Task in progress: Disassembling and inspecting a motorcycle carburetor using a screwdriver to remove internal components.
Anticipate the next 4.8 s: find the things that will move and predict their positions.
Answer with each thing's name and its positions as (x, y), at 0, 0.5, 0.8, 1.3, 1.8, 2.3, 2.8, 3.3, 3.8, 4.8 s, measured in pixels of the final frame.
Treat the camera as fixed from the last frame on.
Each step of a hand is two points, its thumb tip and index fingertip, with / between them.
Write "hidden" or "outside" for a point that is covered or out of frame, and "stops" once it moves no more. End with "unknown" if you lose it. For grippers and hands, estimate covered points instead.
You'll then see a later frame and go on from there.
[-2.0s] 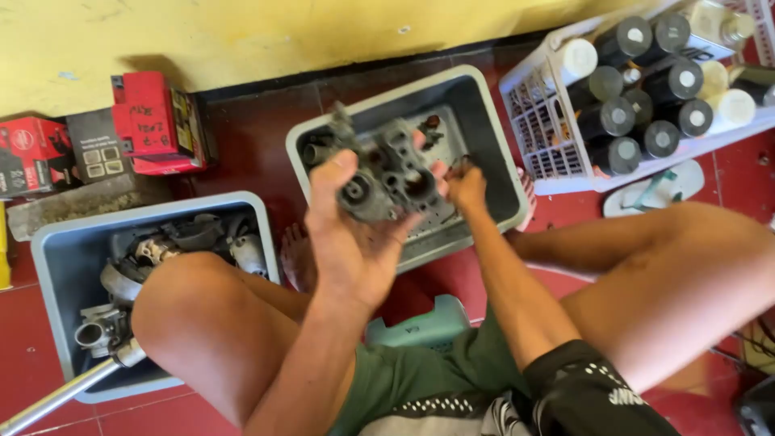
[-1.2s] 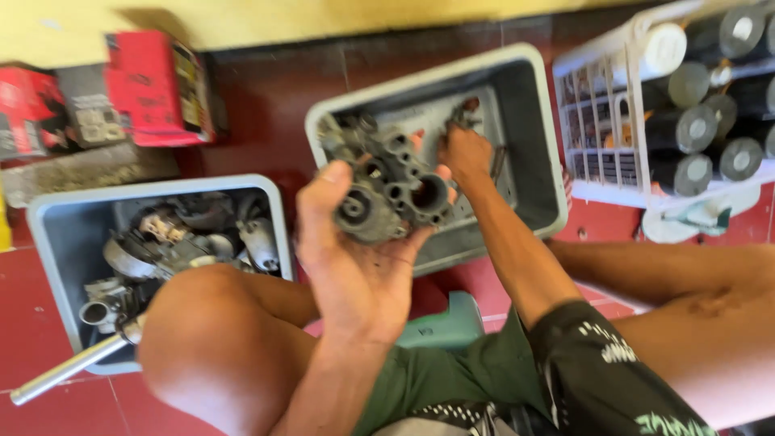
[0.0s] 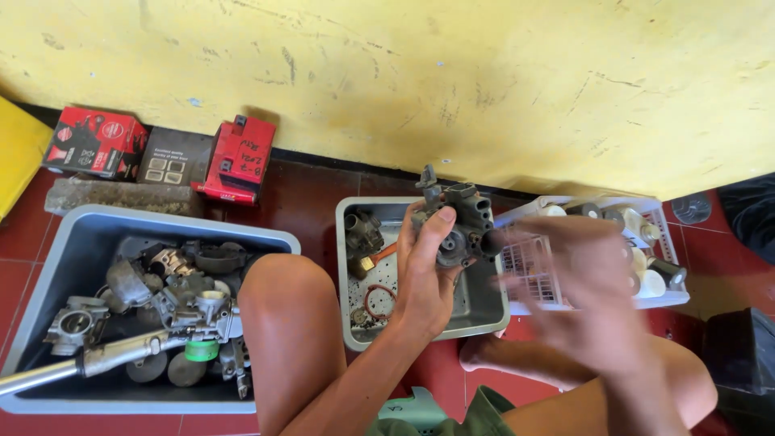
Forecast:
clear-handled screwdriver with red shaft and cap: hidden hidden hidden hidden hidden hidden hidden (629, 112) (613, 251) (574, 266)
left hand: (447, 215)/(438, 207) (453, 217)/(442, 210) (454, 218)/(447, 214) (447, 212)/(446, 218) (456, 218)/(451, 222) (441, 222)/(461, 199) (445, 224)/(453, 198) (445, 208)/(465, 193) (456, 215)/(462, 200) (449, 211)/(462, 202)
right hand: (501, 279)/(503, 241) (492, 243)/(491, 239) (483, 253)/(487, 236) (465, 251)/(485, 226) (487, 246)/(487, 241) (458, 251)/(457, 254) (443, 266)/(440, 274) (644, 130)/(651, 166) (627, 265)/(639, 243) (554, 290)/(587, 262)

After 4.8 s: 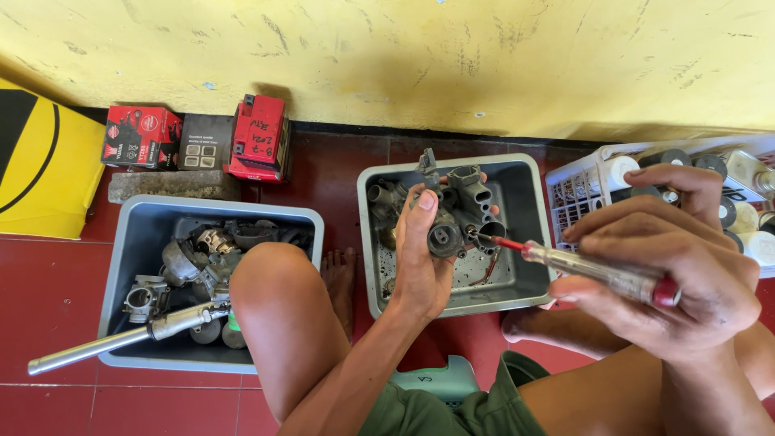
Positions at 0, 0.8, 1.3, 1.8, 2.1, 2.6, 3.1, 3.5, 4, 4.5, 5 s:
clear-handled screwdriver with red shaft and cap: (579, 264) (548, 265) (556, 256) (542, 266) (548, 258) (537, 265) (523, 260) (537, 245) (531, 247) (555, 243) (551, 230)
left hand: (433, 194)/(456, 179) (443, 196)/(459, 193) (446, 192)/(464, 190) (448, 194)/(462, 194) (448, 193)/(462, 195) (449, 193)/(464, 196) (444, 190)/(461, 200) (446, 189)/(469, 195) (446, 191)/(458, 203) (454, 195)/(461, 202) (443, 190)/(447, 205)
right hand: (550, 294)/(596, 260) (599, 309)/(567, 277) (616, 277)/(551, 253) (584, 310)/(567, 267) (618, 298)/(558, 267) (581, 310)/(541, 280) (541, 316)/(536, 278) (567, 281)/(535, 249) (558, 290)/(553, 242) (532, 261)/(591, 246) (537, 211)/(572, 221)

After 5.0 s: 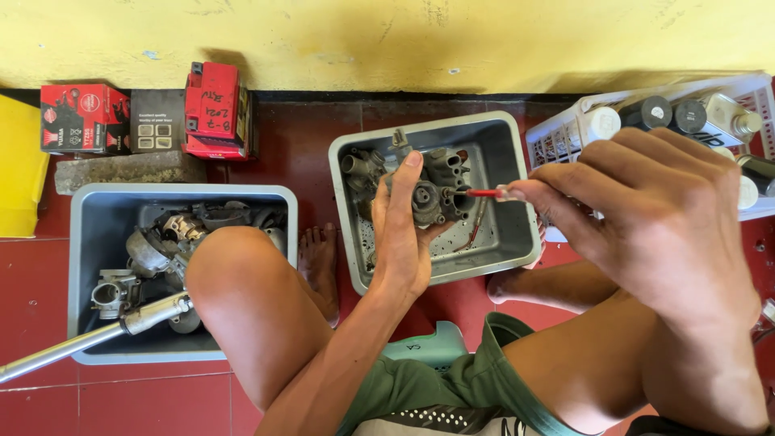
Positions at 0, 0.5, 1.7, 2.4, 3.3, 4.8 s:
grey metal carburetor body: (434, 184) (389, 171) (387, 184) (426, 183) (395, 171) (327, 166)
clear-handled screwdriver with red shaft and cap: (530, 196) (486, 212) (469, 255) (498, 196) (460, 219) hidden
left hand: (414, 160)/(420, 175) (422, 168)/(376, 154) (428, 219)/(351, 150) (406, 167)/(401, 160) (388, 163)/(374, 153) (268, 161)/(315, 126)
right hand: (515, 177)/(553, 185) (485, 216)/(508, 227) (470, 230)/(461, 275) (495, 193)/(495, 185) (454, 212)/(444, 240) (593, 91)/(578, 156)

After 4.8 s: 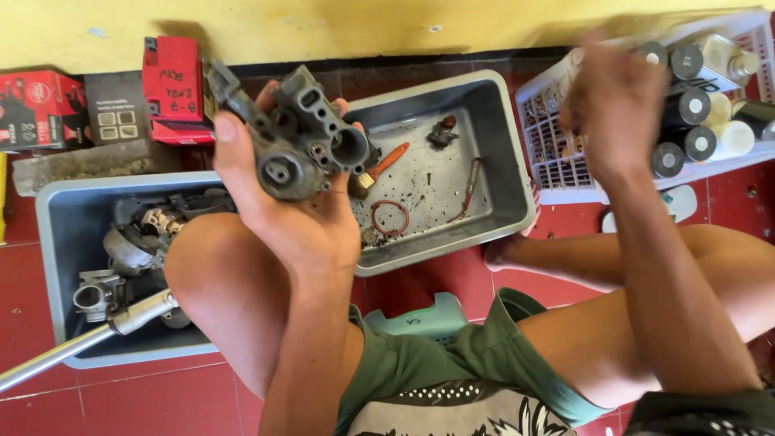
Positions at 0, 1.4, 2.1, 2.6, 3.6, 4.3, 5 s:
grey metal carburetor body: (294, 136) (448, 174) (444, 174) (421, 174) (427, 170) (450, 171) (437, 163)
clear-handled screwdriver with red shaft and cap: hidden hidden (551, 221) (514, 224) (539, 210) (527, 211) (620, 198)
left hand: (223, 133)/(277, 92) (489, 212)/(462, 132) (491, 216)/(461, 133) (475, 202)/(396, 121) (482, 185)/(387, 119) (504, 197)/(417, 122) (489, 186)/(430, 118)
right hand: (583, 31)/(569, 106) (471, 206)/(482, 208) (452, 207)/(452, 190) (449, 195)/(466, 172) (497, 171)/(484, 170) (517, 177)/(512, 178) (772, 136)/(706, 187)

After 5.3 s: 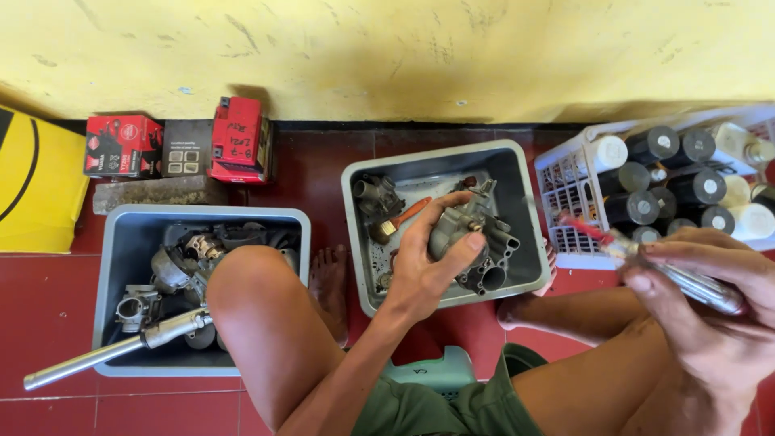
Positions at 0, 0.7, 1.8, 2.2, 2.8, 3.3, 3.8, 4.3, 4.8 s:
grey metal carburetor body: (476, 242) (499, 277) (505, 294) (510, 303) (508, 295) (490, 275) (468, 236) (442, 226) (458, 240)
clear-handled screwdriver with red shaft and cap: (654, 263) (623, 274) (615, 254) (614, 267) (623, 264) (593, 260) (575, 201) (572, 182) (569, 167)
small brass screw: (475, 225) (498, 253) (517, 264) (524, 273) (517, 265) (497, 256) hidden hidden hidden
left hand: (479, 237)/(473, 199) (497, 260)/(502, 250) (518, 271)/(513, 275) (524, 282)/(511, 296) (519, 276)/(510, 282) (506, 267)/(486, 257) (509, 247)/(468, 216) (446, 209)/(425, 197) (483, 235)/(454, 214)
right hand: (629, 275)/(665, 252) (612, 287)/(617, 257) (676, 260)/(607, 275) (684, 268)/(614, 298) (702, 240)/(648, 293) (673, 244)/(608, 275) (562, 196)/(546, 210) (470, 243)/(474, 257) (500, 245)/(508, 242)

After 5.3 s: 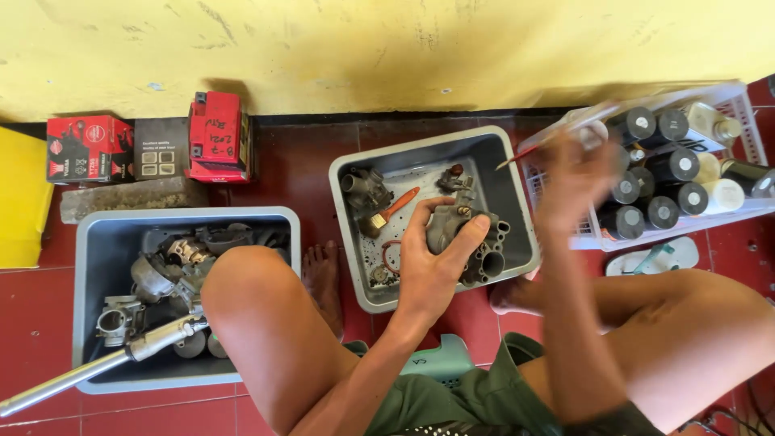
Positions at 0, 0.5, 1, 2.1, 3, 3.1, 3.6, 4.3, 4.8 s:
grey metal carburetor body: (467, 240) (499, 272) (498, 282) (486, 267) (485, 305) (484, 297) (497, 275) (492, 265) (491, 263)
clear-handled screwdriver with red shaft and cap: (555, 138) (641, 179) (659, 219) (588, 224) (626, 252) (617, 250) (630, 230) (635, 224) (622, 235)
small brass screw: (464, 211) (506, 241) (500, 246) (495, 235) (509, 271) (508, 259) (509, 236) (502, 229) (503, 232)
left hand: (490, 220)/(463, 203) (511, 254)/(498, 238) (502, 253)/(491, 251) (502, 246)/(476, 252) (513, 280)/(491, 286) (511, 269)/(489, 275) (514, 245)/(488, 247) stops
right hand: (563, 140)/(593, 142) outside/(658, 197) (756, 166)/(695, 235) (639, 192)/(606, 232) (706, 219)/(659, 269) (689, 219)/(646, 270) (712, 186)/(647, 251) outside/(652, 248) (747, 206)/(631, 257)

